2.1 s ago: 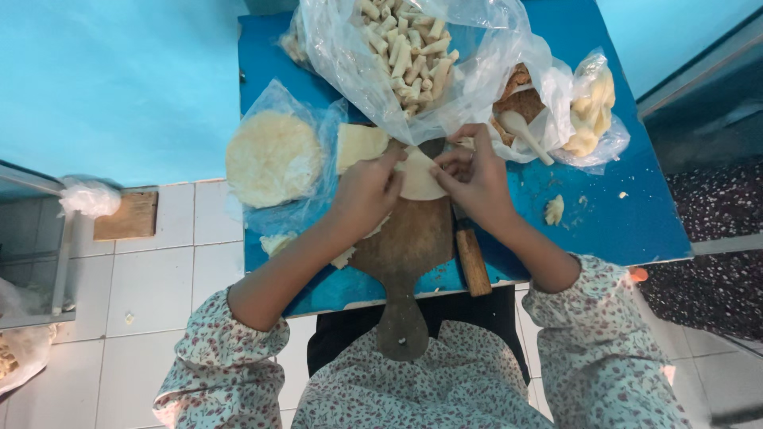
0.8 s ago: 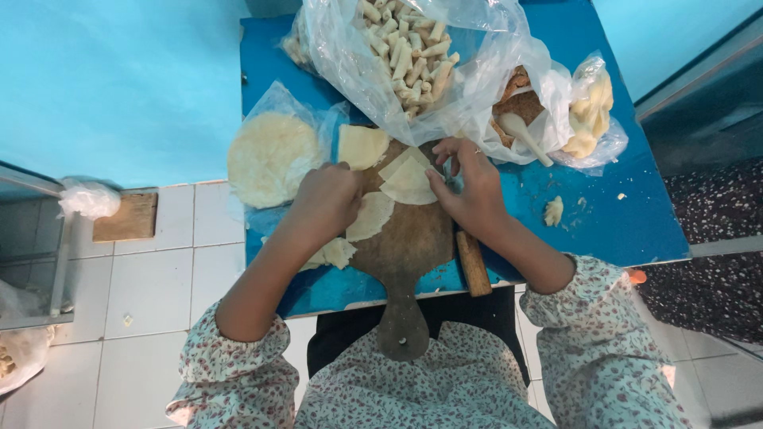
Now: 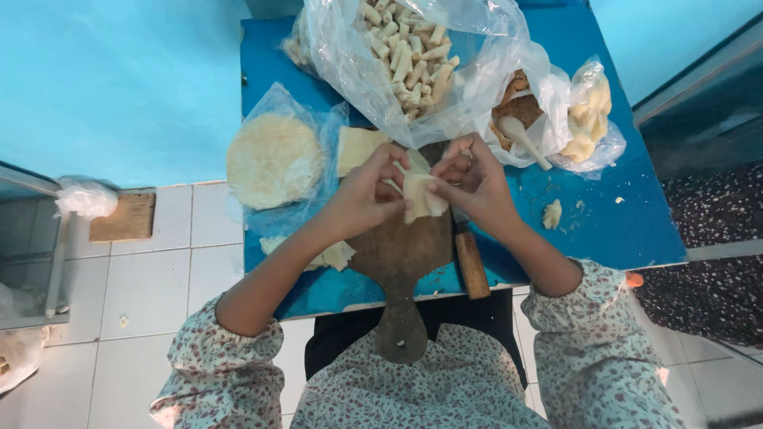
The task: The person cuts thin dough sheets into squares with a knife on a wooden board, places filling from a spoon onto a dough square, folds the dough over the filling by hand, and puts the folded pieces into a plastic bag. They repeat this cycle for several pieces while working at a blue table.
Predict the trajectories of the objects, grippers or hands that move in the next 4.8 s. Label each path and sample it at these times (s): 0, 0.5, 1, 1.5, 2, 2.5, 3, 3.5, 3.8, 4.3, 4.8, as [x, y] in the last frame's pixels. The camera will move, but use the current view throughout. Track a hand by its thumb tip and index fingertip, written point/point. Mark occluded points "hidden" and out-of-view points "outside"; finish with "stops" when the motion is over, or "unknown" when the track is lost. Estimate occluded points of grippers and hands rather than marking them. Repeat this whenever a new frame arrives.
thin triangular dough wrapper: [422, 197] [431, 198] [401, 223] stops
thin triangular dough wrapper: hidden hidden [366, 149] [362, 149] [345, 129] [406, 199] [416, 193] [419, 209] [410, 206] [431, 199] [399, 201]
left hand: [408, 205]/[404, 168] [404, 196]/[421, 164] [363, 167]/[358, 160] [357, 165]/[354, 162] [335, 128]/[329, 128] [387, 220]/[387, 210] [408, 211]/[401, 195] [415, 224]/[409, 205] [397, 209]/[401, 197] [329, 159]/[321, 156] [394, 210]/[392, 194]
right hand: [431, 186]/[448, 156] [435, 204]/[444, 170] [423, 202]/[432, 172] [417, 201]/[426, 175] [419, 196]/[428, 177] [424, 201]/[433, 171] [428, 204]/[467, 171] [427, 211]/[458, 174] [429, 208]/[453, 170] [448, 189]/[472, 164] [425, 214]/[437, 186]

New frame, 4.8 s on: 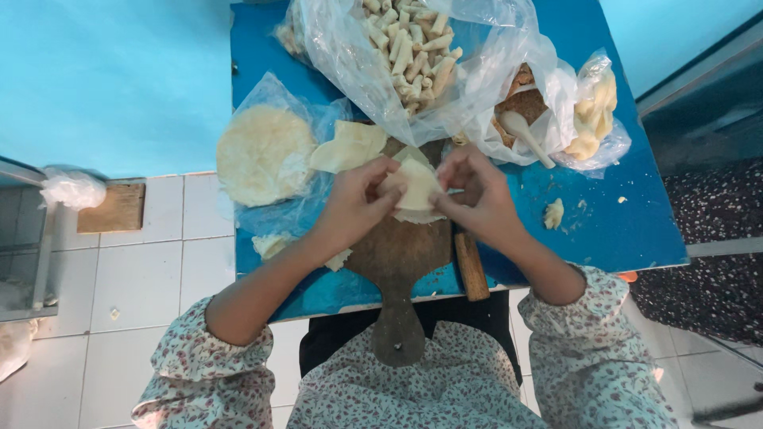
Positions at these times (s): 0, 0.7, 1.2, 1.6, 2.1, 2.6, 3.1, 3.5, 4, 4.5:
thin triangular dough wrapper: [415, 186] [412, 203] [409, 203] stops
thin triangular dough wrapper: [343, 153] [343, 153] [343, 153] [343, 153] [337, 144] [414, 282] [432, 234] [415, 209] stops
left hand: [403, 195]/[401, 180] [398, 218]/[388, 193] [379, 197]/[373, 194] [378, 192]/[371, 189] [341, 145]/[330, 139] [419, 281]/[416, 263] [416, 234]/[417, 225] [391, 220]/[400, 215] [388, 198]/[387, 188] [392, 189]/[386, 177]
right hand: [434, 200]/[447, 172] [434, 231]/[437, 198] [435, 213]/[441, 186] [440, 208]/[447, 175] [445, 169]/[458, 151] [419, 300]/[444, 254] [451, 228]/[472, 196] [432, 226]/[431, 220] [444, 205]/[456, 186] [445, 195]/[453, 171]

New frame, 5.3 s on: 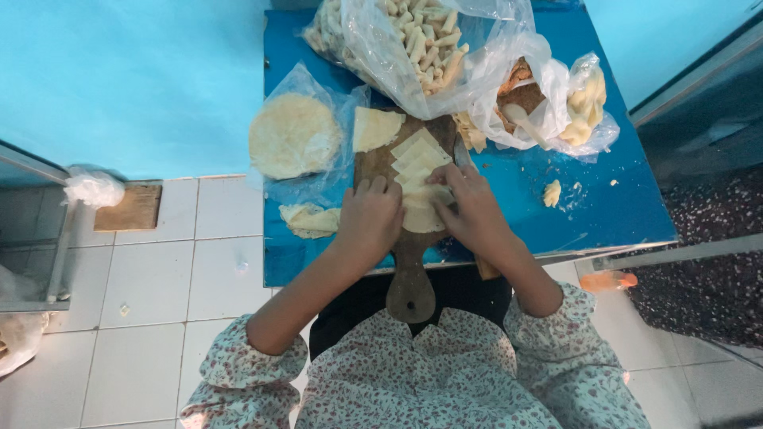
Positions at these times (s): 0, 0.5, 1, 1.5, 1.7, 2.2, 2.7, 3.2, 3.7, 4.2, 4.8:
thin triangular dough wrapper: [376, 127] [388, 124] [382, 125] [349, 91] [376, 103] [444, 205] [437, 217] [422, 227] [419, 235] stops
left hand: [401, 212]/[395, 197] [384, 143]/[380, 130] [377, 120]/[375, 118] [347, 81]/[345, 80] [379, 116]/[374, 104] [438, 219]/[449, 188] [419, 217]/[424, 191] [400, 231]/[411, 208] [391, 199]/[388, 181] [392, 187]/[390, 178] [407, 231]/[414, 192]
right hand: [437, 202]/[435, 181] [449, 183]/[431, 152] [438, 178]/[425, 154] [415, 166]/[392, 129] [408, 150]/[411, 137] [453, 216]/[465, 177] [442, 232]/[468, 170] [431, 241]/[451, 186] [569, 238]/[561, 205] [573, 239]/[558, 221] [450, 240]/[422, 211]

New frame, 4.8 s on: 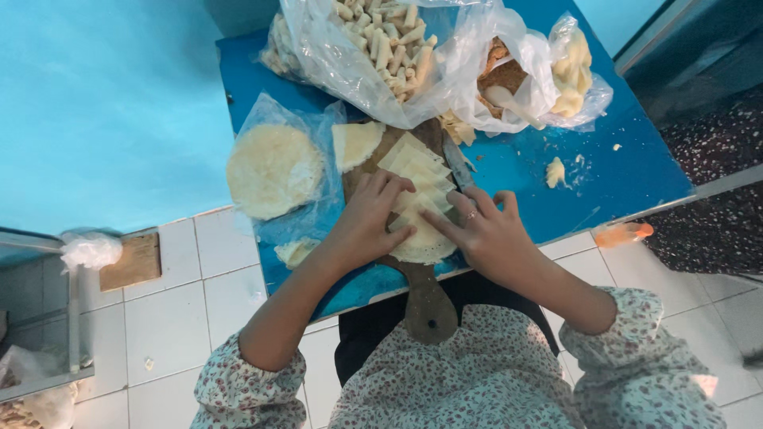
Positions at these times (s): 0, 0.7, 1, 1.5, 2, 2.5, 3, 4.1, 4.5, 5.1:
left hand: [411, 231]/[411, 191] [412, 234]/[411, 199] [413, 234]/[407, 206] [415, 234]/[412, 193] [416, 235]/[413, 194] [409, 213]/[411, 184] [410, 215]/[412, 184] [417, 214]/[409, 174] stops
right hand: [457, 231]/[423, 208] [477, 232]/[430, 186] [499, 261]/[435, 200] [460, 197]/[427, 169] [465, 190]/[430, 160] [458, 182]/[419, 158] [464, 163]/[424, 141] [451, 150]/[416, 130] [457, 149]/[422, 127] [454, 153]/[428, 134]

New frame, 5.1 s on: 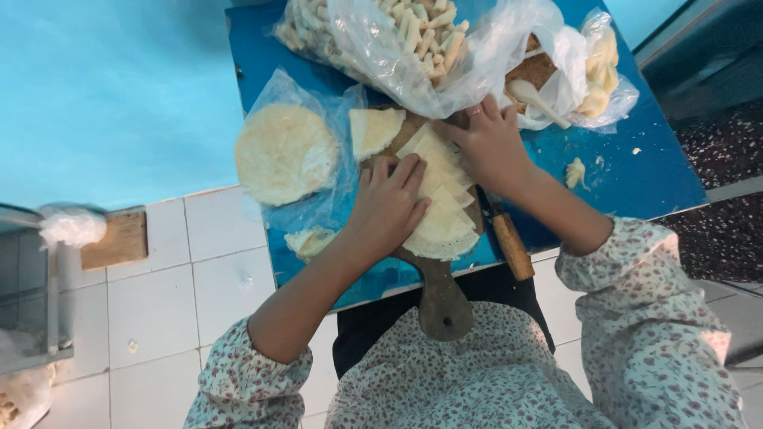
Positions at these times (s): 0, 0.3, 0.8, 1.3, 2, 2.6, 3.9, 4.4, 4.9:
white plastic spoon: [534, 99] [534, 99] [528, 77] [530, 83] [526, 96] [444, 227] [519, 98] stops
left hand: [427, 205]/[421, 163] [424, 199]/[418, 158] [417, 198]/[408, 154] [414, 198]/[404, 155] [402, 203]/[384, 190] [409, 235]/[398, 231] [423, 252]/[426, 242] [431, 253]/[432, 238] [436, 264]/[434, 246]
right hand: [466, 146]/[442, 124] [531, 118]/[543, 71] [529, 99]/[523, 68] [535, 97]/[542, 62] [572, 84]/[599, 51] [492, 220]/[504, 195] [457, 247]/[476, 210] [449, 245]/[472, 227] [455, 259]/[454, 229]

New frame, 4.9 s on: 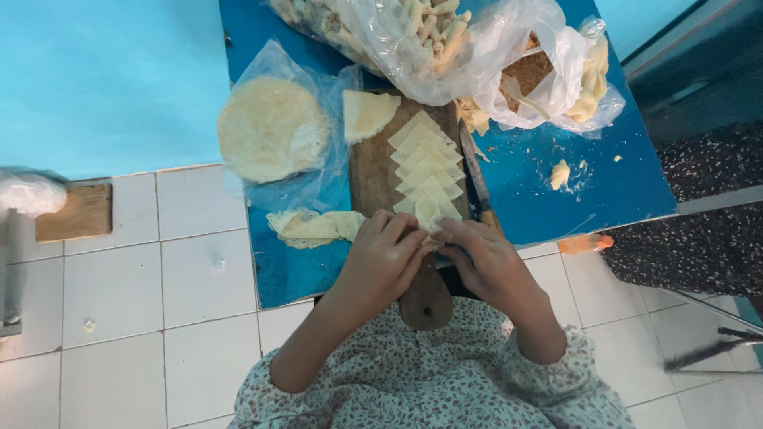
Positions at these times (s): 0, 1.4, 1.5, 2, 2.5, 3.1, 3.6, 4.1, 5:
white plastic spoon: [519, 97] [519, 97] [519, 97] [519, 97] [519, 97] [519, 97] [519, 97] [520, 86] [521, 73]
thin triangular dough wrapper: [429, 229] [424, 218] [424, 216] [425, 209] [424, 208] [420, 190] [424, 177] outside hidden
left hand: [424, 254]/[424, 237] [412, 229]/[414, 225] [409, 225]/[411, 222] [413, 225]/[413, 214] [411, 212]/[413, 205] [410, 222]/[408, 178] [411, 219]/[406, 176] [417, 202]/[400, 176] [407, 205]/[395, 188]
right hand: [443, 251]/[444, 221] [433, 226]/[429, 186] [435, 225]/[432, 184] [431, 222]/[428, 190] [436, 223]/[432, 210] [429, 199]/[428, 174] [431, 184]/[442, 162] [501, 24]/outside [531, 82]/[548, 59]

